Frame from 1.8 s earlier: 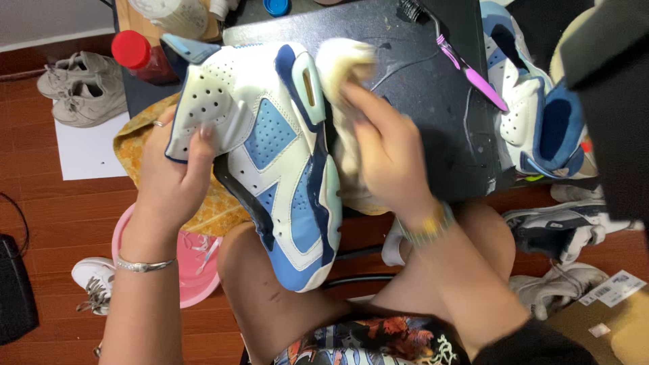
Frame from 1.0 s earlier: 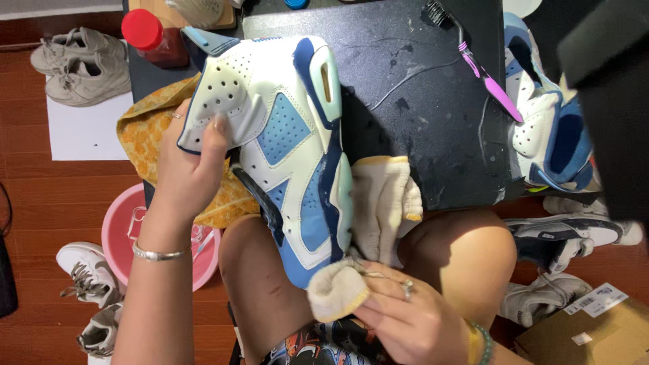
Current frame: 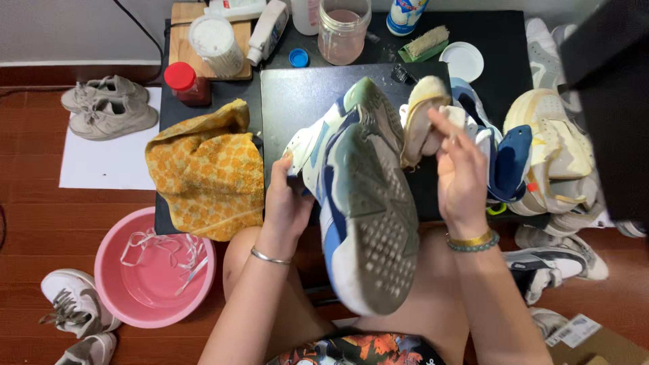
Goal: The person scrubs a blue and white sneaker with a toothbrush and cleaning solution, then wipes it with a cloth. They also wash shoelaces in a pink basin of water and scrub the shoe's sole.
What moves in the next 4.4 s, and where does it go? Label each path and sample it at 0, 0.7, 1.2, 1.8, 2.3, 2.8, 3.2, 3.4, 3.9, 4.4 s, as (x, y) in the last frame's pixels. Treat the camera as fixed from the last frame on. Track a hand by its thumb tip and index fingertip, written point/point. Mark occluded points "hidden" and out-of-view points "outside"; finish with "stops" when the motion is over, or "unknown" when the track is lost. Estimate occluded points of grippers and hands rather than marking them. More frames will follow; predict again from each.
blue and white sneaker: (355, 188) (290, 158) (270, 178) (268, 177) (273, 179) (284, 105) (263, 136) (256, 152) (251, 158) (260, 154)
cream cloth with yellow trim: (431, 122) (423, 148) (415, 146) stops
purple and black toothbrush: (408, 81) (408, 81) (420, 88) (425, 216) (382, 254) (391, 184) (378, 207) (363, 228) (358, 224) (360, 216)
left hand: (287, 157)/(308, 144) (207, 167)/(223, 152) (191, 168)/(212, 173) (206, 177)/(214, 202) (285, 217)/(228, 183) (328, 161)/(384, 118) (321, 178)/(323, 138) (310, 186)/(304, 164) (316, 186)/(324, 180) (313, 188)/(325, 177)
right hand: (454, 141)/(441, 113) (418, 187)/(407, 170) (415, 93)/(430, 91) (414, 234)/(425, 223) (348, 265)/(366, 239) (355, 196)/(373, 175) (368, 226)/(367, 211) (361, 243)/(356, 237) (358, 237)/(358, 228) (359, 234)/(357, 228)

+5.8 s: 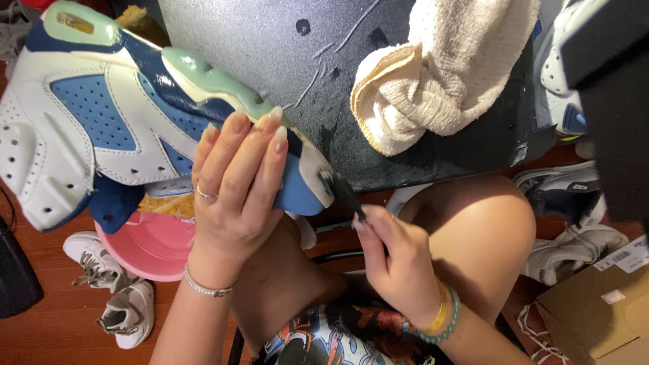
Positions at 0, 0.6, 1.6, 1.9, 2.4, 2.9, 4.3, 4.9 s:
purple and black toothbrush: (359, 215) (353, 218) (346, 209) (341, 198) (334, 209) (344, 202) (358, 206) (355, 214)
left hand: (268, 161)/(281, 137) (265, 167)/(280, 138) (257, 173)/(271, 133) (263, 177)/(271, 135) (266, 169)/(268, 136) (275, 167)/(266, 136) (260, 175)/(274, 144) (261, 170)/(268, 144)
right hand: (361, 225)/(357, 218) (357, 220)/(355, 212) (357, 219)/(354, 207) (354, 211)/(354, 203) (350, 219)/(348, 211) (353, 210)/(349, 203) (359, 213)/(354, 208) (356, 222)/(351, 217)

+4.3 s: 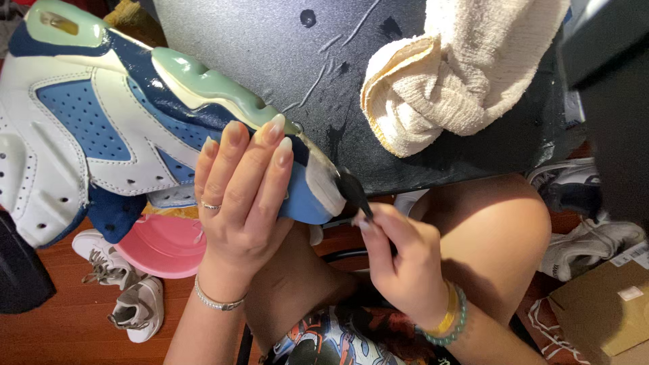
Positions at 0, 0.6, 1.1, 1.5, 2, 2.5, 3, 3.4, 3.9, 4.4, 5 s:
blue and white sneaker: (142, 130) (145, 129) (134, 112) (163, 56) (289, 115) (259, 82) (151, 30) (164, 31) (137, 106) (166, 114) (178, 107)
purple and black toothbrush: (367, 213) (365, 222) (389, 239) (396, 229) (394, 224) (431, 173) (443, 204) (537, 199) (330, 182) (333, 215) (336, 229)
left hand: (266, 180)/(283, 149) (267, 174)/(277, 149) (273, 200)/(313, 92) (285, 186)/(324, 76) (267, 174)/(304, 70) (292, 158)/(325, 81) (282, 178)/(337, 79) (266, 155)/(322, 25) (233, 168)/outside (261, 176)/(195, 6) (263, 166)/outside
right hand: (368, 220)/(363, 215) (365, 230)/(360, 224) (384, 239)/(371, 245) (385, 235)/(370, 241) (416, 219)/(420, 204) (440, 172)/(457, 146) (452, 198)/(460, 180) (529, 180)/(511, 186) (330, 195)/(332, 226) (339, 225)/(339, 230) (332, 231)/(334, 232)

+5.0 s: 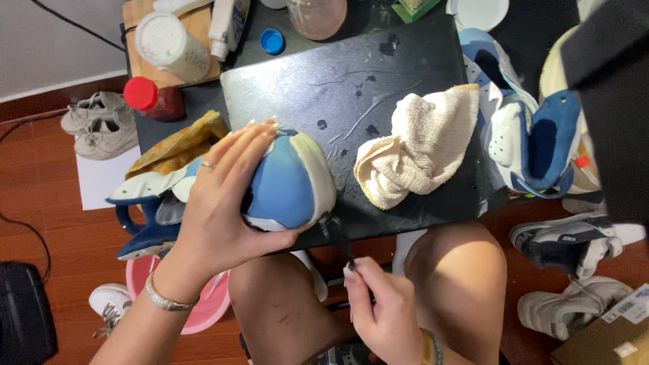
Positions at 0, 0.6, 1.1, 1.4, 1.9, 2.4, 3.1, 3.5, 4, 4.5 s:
blue and white sneaker: (248, 188) (248, 184) (240, 221) (228, 240) (226, 244) (215, 238) (208, 222) (244, 212) (201, 221) (189, 208)
cream cloth with yellow trim: (418, 144) (418, 144) (418, 144) (418, 144) (428, 150) (312, 216) (351, 237) (301, 278) (278, 200) (289, 122)
purple and black toothbrush: (350, 263) (341, 233) (382, 210) (334, 165) (301, 165) stops
left hand: (297, 221)/(270, 130) (298, 217)/(261, 125) (306, 261)/(279, 184) (304, 277)/(270, 215) (282, 252)/(282, 235) (290, 250)/(293, 224) (306, 272)/(291, 187) (274, 232)/(250, 166) (298, 263)/(248, 191) (250, 236)/(185, 171)
right hand: (347, 267)/(348, 268) (342, 241)/(343, 241) (384, 208)/(379, 222) (347, 175)/(345, 140) (430, 162)/(434, 142) (325, 256)/(307, 233) (336, 288)/(346, 279) (298, 306)/(296, 287) (302, 252)/(280, 227) (298, 119)/(289, 97)

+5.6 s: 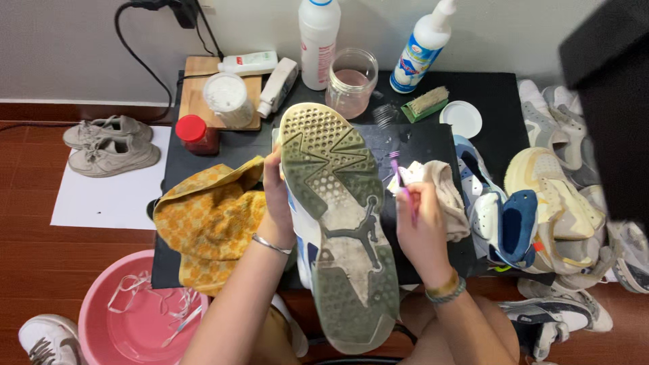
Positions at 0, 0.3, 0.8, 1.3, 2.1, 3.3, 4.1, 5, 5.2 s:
blue and white sneaker: (338, 225) (335, 230) (338, 250) (339, 250) (322, 235) (333, 216) (346, 201) (360, 228) (358, 249)
purple and black toothbrush: (396, 170) (383, 177) (395, 204) (404, 213) (372, 83) (404, 93) (399, 95) (417, 226) (437, 231)
left hand: (279, 155)/(309, 148) (291, 158)/(317, 147) (293, 168)/(330, 157) (284, 188)/(323, 181) (288, 199)/(290, 181) (319, 169)/(310, 146) (324, 135)/(348, 135) (330, 160)/(361, 165) (329, 181)/(362, 179)
right hand: (398, 197)/(402, 196) (390, 222)/(394, 201) (379, 241)/(380, 218) (378, 239)/(385, 215) (385, 90)/(383, 86) (423, 92)/(415, 117) (416, 109)/(413, 121) (456, 255)/(442, 227) (462, 252)/(450, 225)

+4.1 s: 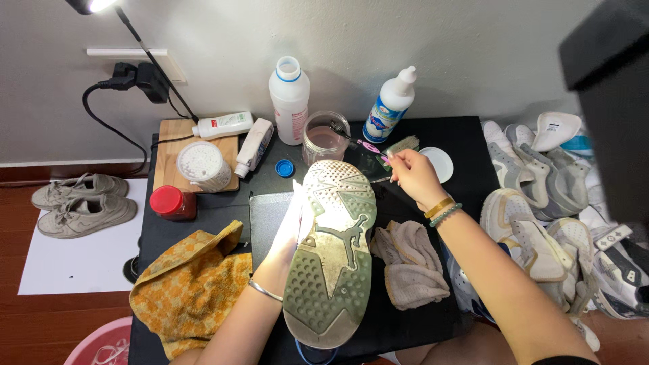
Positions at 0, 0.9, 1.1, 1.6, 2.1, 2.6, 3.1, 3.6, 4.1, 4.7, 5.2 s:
blue and white sneaker: (330, 253) (344, 293) (344, 318) (347, 318) (344, 313) (341, 310) (345, 322) (339, 325) (343, 338) (347, 337) (345, 326)
purple and black toothbrush: (373, 150) (401, 298) (419, 297) (403, 346) (387, 364) (394, 346) (403, 325) (406, 317) (400, 316) (409, 353) (403, 353)
left hand: (302, 189)/(327, 185) (309, 227)/(341, 224) (310, 253)/(343, 241) (309, 264)/(340, 244) (293, 261)/(330, 240) (285, 262)/(327, 239) (299, 268)/(339, 246) (294, 266)/(334, 249) (305, 281)/(345, 259) (309, 283)/(347, 267) (302, 269)/(338, 252)
right hand: (391, 156)/(390, 166) (442, 328)/(426, 298) (448, 326)/(433, 296) outside/(420, 356) outside outside (415, 350)/(424, 353) (415, 340)/(431, 344) (412, 344)/(426, 349) outside outside

